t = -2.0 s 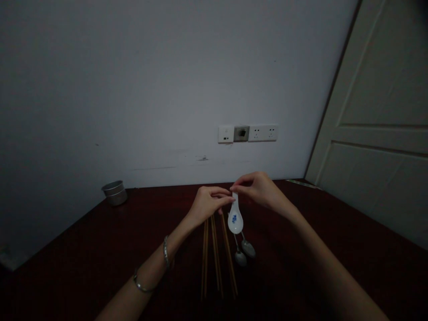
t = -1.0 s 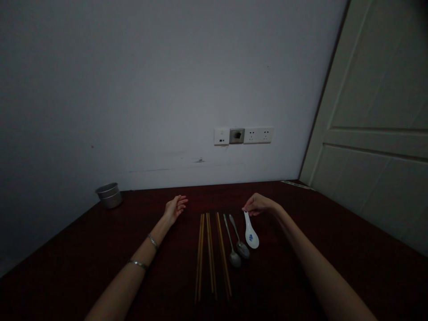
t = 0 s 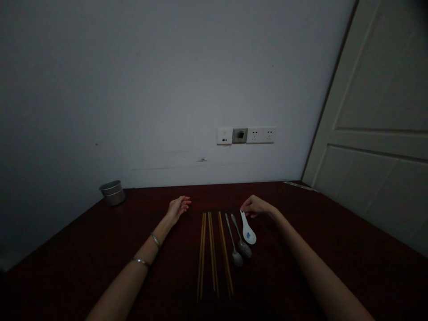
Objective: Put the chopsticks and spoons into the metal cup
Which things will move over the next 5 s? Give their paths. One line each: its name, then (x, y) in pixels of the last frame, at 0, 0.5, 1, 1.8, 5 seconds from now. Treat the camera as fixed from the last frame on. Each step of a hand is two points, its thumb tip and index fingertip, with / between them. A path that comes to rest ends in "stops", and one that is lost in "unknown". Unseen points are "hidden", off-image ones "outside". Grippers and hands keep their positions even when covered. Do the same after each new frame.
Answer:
left hand: (185, 197)/(189, 199) (187, 198)/(190, 200) (188, 199)/(191, 201) (189, 198)/(191, 202) (120, 190)/(109, 189)
right hand: (240, 210)/(241, 212) (240, 212)/(240, 213) (240, 212)/(240, 214) (252, 202)/(254, 197) (256, 207)/(257, 202)

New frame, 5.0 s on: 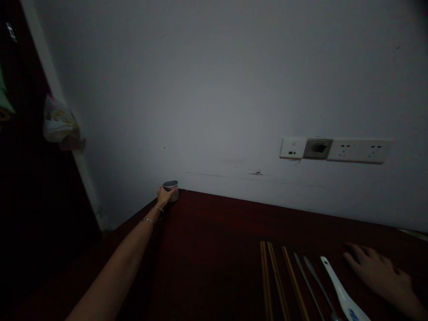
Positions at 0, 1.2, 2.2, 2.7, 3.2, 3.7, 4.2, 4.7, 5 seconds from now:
metal cup: (171, 191) (285, 209) (316, 232) (324, 235) (329, 237) stops
pair of wooden chopsticks: (267, 290) (267, 290) (267, 290) (267, 290) (267, 290) (267, 290) (267, 290) (266, 300) (265, 298)
left hand: (177, 188)/(169, 186) (274, 203)/(263, 192) (294, 225)/(279, 208) (296, 228)/(278, 205) (274, 222)/(259, 201) (262, 239)/(259, 241) (264, 252)/(259, 255) (268, 256)/(260, 261) (271, 256)/(263, 255)

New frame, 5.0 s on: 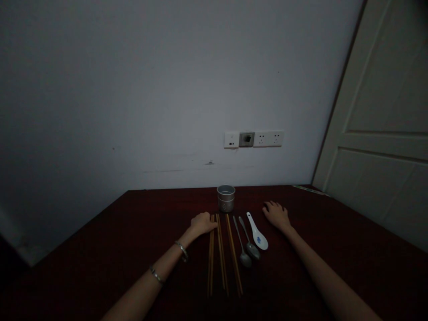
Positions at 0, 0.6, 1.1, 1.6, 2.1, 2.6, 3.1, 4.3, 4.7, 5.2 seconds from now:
pair of wooden chopsticks: (211, 254) (214, 253) (214, 226) (224, 213) (226, 213) (225, 215) (223, 214) (219, 215) (219, 220) (219, 222)
left hand: (216, 224)/(211, 225) (216, 222)/(210, 223) (213, 193)/(210, 198) (221, 182)/(218, 185) (225, 182)/(221, 184) (227, 176)/(228, 178) (226, 179)/(227, 180) (229, 188)/(233, 193) (228, 190)/(233, 194) (229, 193)/(234, 194)
right hand: (264, 208)/(265, 204) (264, 208)/(265, 204) (249, 189)/(247, 191) (218, 204)/(215, 205) (219, 201)/(217, 207) (221, 205)/(216, 205) (220, 210)/(216, 208) (223, 180)/(218, 175) (223, 183)/(218, 178) (223, 184)/(218, 179)

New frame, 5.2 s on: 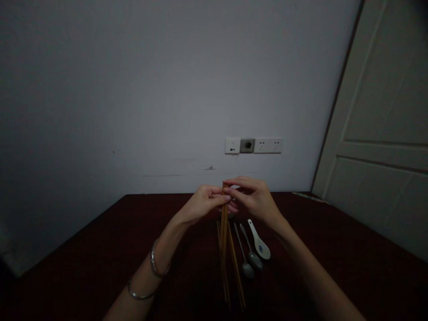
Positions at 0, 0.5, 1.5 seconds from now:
left hand: (233, 200)/(238, 201) (224, 189)/(227, 192) (225, 190)/(228, 195)
right hand: (227, 191)/(222, 186) (229, 196)/(225, 199) (217, 220)/(217, 220)

